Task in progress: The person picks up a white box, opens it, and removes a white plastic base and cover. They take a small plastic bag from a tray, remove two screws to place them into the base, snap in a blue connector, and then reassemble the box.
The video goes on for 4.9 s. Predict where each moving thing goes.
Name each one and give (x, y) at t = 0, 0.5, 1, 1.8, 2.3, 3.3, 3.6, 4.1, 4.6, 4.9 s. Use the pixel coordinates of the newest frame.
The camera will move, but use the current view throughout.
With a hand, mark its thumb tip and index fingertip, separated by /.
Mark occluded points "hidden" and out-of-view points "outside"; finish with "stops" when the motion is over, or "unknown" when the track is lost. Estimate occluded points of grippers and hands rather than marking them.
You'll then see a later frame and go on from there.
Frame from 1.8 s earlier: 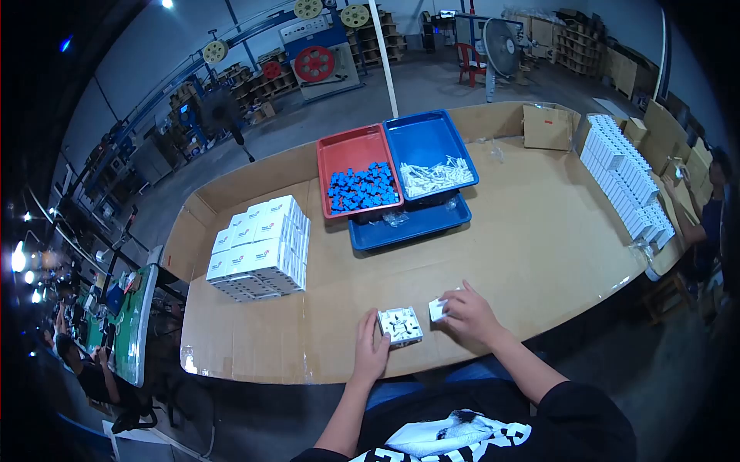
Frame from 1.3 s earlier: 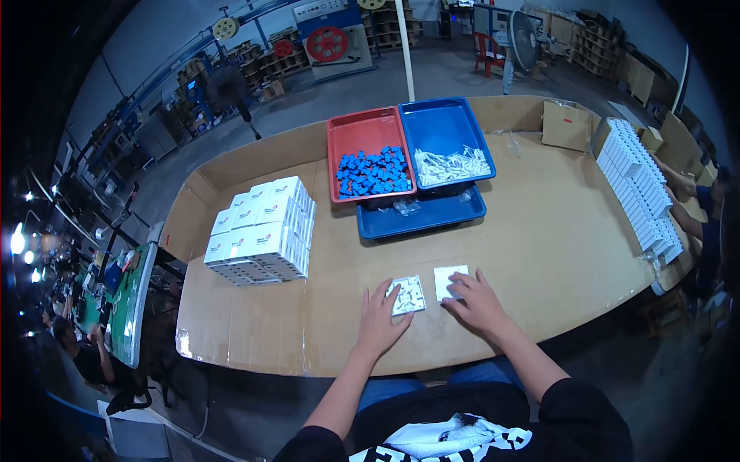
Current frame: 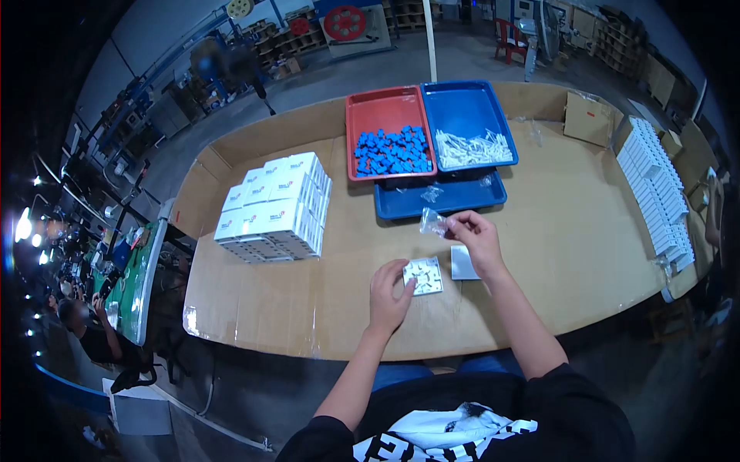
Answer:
small clear plastic bag: (434, 223) (446, 303) (433, 308) (456, 296) (453, 302) (447, 300) (446, 300) (433, 307) (438, 315) (438, 318)
left hand: (416, 281)/(408, 265) (432, 293)/(436, 292) (421, 299)/(428, 298) (399, 295)/(409, 290) (443, 306)/(444, 302) (441, 308)/(438, 307) (432, 305)/(438, 307) (426, 300)/(431, 298) (454, 327)/(444, 295) (454, 330)/(448, 301)
right hand: (451, 222)/(447, 222) (459, 291)/(461, 280) (439, 305)/(434, 305) (468, 288)/(457, 294) (464, 290)/(455, 295) (452, 300)/(450, 298) (456, 300)/(455, 293) (447, 311)/(444, 298) (451, 311)/(445, 306) (452, 310)/(445, 306)

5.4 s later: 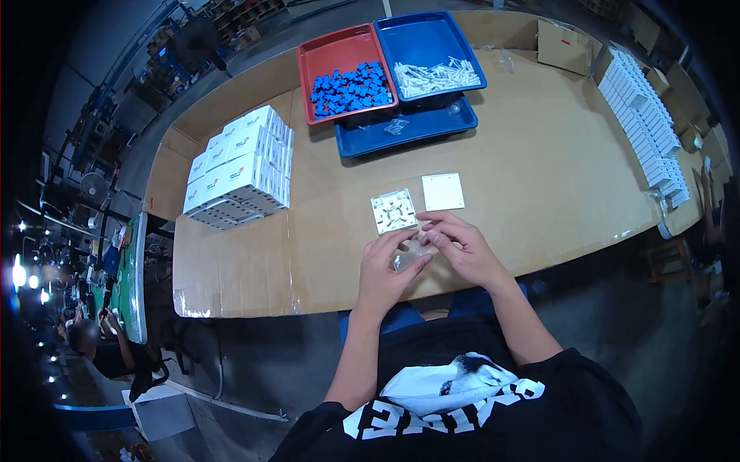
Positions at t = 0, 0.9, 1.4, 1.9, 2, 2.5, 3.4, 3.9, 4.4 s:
small clear plastic bag: (409, 252) (426, 287) (428, 316) (425, 291) (415, 285) (398, 264) (400, 263) (392, 197) (396, 204)
small metal screw: hidden hidden hidden hidden hidden hidden (413, 51) (410, 153) (397, 178)
left hand: (428, 260)/(417, 233) (420, 271)/(437, 271) (423, 291)/(442, 287) (416, 272)/(444, 278) (404, 266)/(434, 270) (383, 252)/(411, 252) (387, 246)/(416, 248) (375, 179)/(406, 176) (388, 181)/(411, 185)
right hand: (432, 235)/(424, 223) (431, 264)/(410, 272) (428, 299)/(422, 311) (470, 248)/(461, 252) (471, 220)/(467, 219) (439, 84)/(440, 85) (419, 47)/(415, 49) (417, 150)/(415, 150) (407, 177)/(401, 173)

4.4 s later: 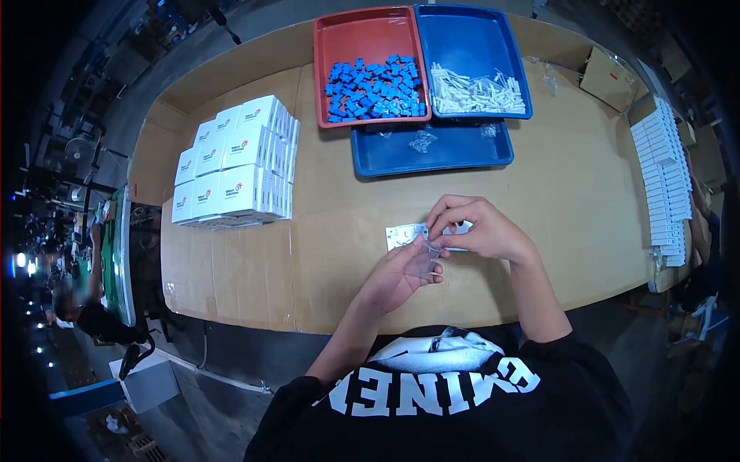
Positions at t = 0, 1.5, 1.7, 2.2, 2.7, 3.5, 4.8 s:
small clear plastic bag: (421, 263) (436, 269) (439, 278) (418, 287) (420, 278) (427, 264) (428, 268)
white plastic wall plug: hidden hidden hidden hidden (466, 70) (439, 241) (426, 276)
left hand: (415, 235)/(439, 243) (424, 247)/(458, 252) (429, 262)/(461, 268) (408, 269)/(437, 271) (410, 258)/(441, 260) (416, 244)/(445, 250) (419, 247)/(441, 247)
right hand: (440, 244)/(434, 237) (473, 108)/(473, 118) (475, 81)/(479, 83) (472, 81)/(475, 79) (470, 75)/(472, 73) (454, 237)/(451, 230) (424, 255)/(428, 267)

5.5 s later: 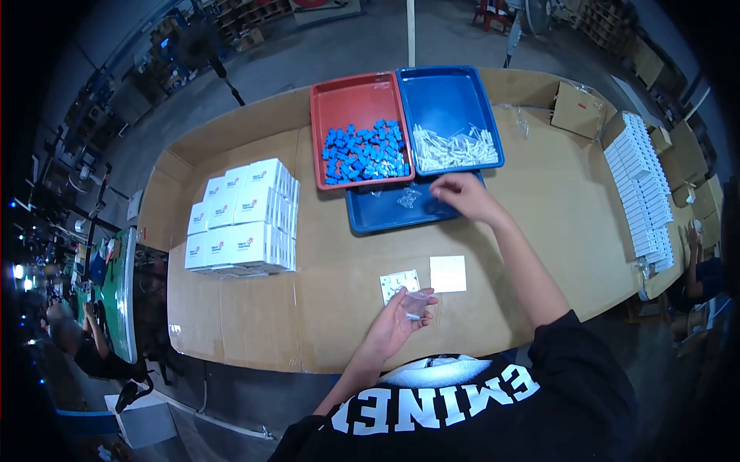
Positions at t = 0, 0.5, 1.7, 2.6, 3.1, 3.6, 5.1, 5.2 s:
small metal screw: hidden hidden (463, 156) (400, 287) (397, 289) hidden hidden hidden
white plastic wall plug: hidden hidden hidden hidden hidden hidden (458, 166) (455, 192)
left hand: (400, 289)/(431, 293) (397, 297)/(424, 298) (394, 286)/(418, 282) (401, 286)/(423, 286) (400, 286)/(420, 284) (398, 286)/(423, 283) (396, 292)/(422, 291) (394, 291)/(420, 289)
right hand: (435, 193)/(433, 192) (440, 137)/(439, 137) (454, 160)/(448, 152) (419, 289)/(412, 290) (407, 284)/(408, 294) (416, 253)/(411, 264) (465, 166)/(454, 152) (463, 197)/(451, 185)

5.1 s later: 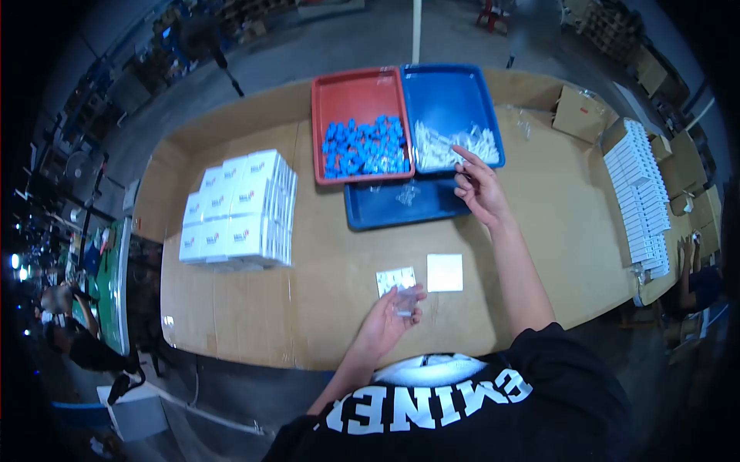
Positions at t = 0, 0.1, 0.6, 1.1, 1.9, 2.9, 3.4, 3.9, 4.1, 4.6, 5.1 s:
white plastic wall plug: (459, 164) (455, 190) (424, 256) (417, 264) (410, 281) (410, 289) hidden hidden hidden hidden hidden
left hand: (393, 289)/(418, 289) (391, 288)/(416, 287) (397, 283)/(422, 282) (394, 282)/(420, 282) (398, 283)/(420, 284) (400, 287)/(419, 288) (407, 291)/(421, 289) (399, 288)/(422, 289) (398, 291)/(420, 289) (412, 308)/(422, 290) (397, 288)/(423, 286)
right hand: (467, 164)/(456, 150) (463, 195)/(452, 183) (429, 260)/(418, 251) (422, 267)/(416, 263) (420, 284)/(417, 278) (412, 282)/(405, 293) (409, 293)/(407, 303) (443, 216)/(440, 217) (479, 165)/(475, 159) (477, 153)/(478, 153) (475, 170)/(469, 169)

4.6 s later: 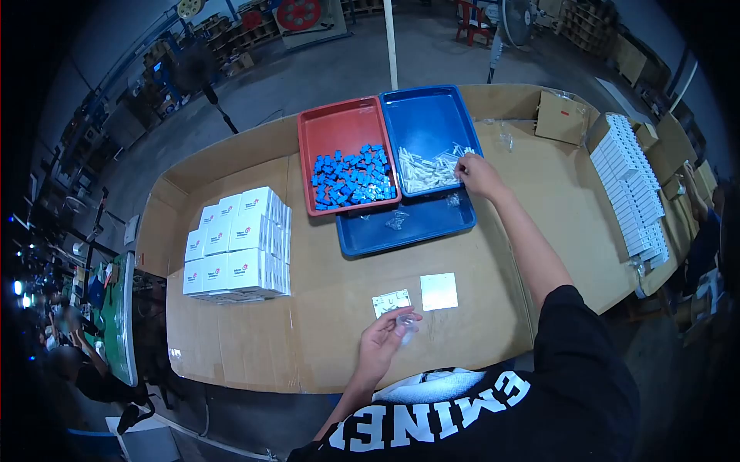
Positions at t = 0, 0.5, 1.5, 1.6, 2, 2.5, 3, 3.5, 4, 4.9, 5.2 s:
small clear plastic bag: (405, 330) (406, 322) (407, 321) (407, 322) (404, 321) (405, 313) stops
small metal screw: hidden (446, 192) (404, 303) (403, 302) hidden hidden hidden hidden hidden hidden hidden
left hand: (405, 327)/(413, 310) (391, 310)/(417, 306) (395, 308)/(414, 308) (396, 308)/(413, 308) (393, 307)/(411, 307) (399, 308)/(417, 309) (403, 310)/(417, 308) (390, 307)/(390, 301) (388, 307)/(389, 302) (387, 307)/(389, 302) (394, 309)/(393, 303)
right hand: (459, 172)/(461, 172) (456, 190)/(451, 189) (416, 309)/(410, 307) (415, 312)/(410, 309) (411, 315)/(406, 315) (413, 309)/(415, 304) (411, 303)/(412, 297) (405, 303)/(403, 294) (408, 300)/(406, 297) stops

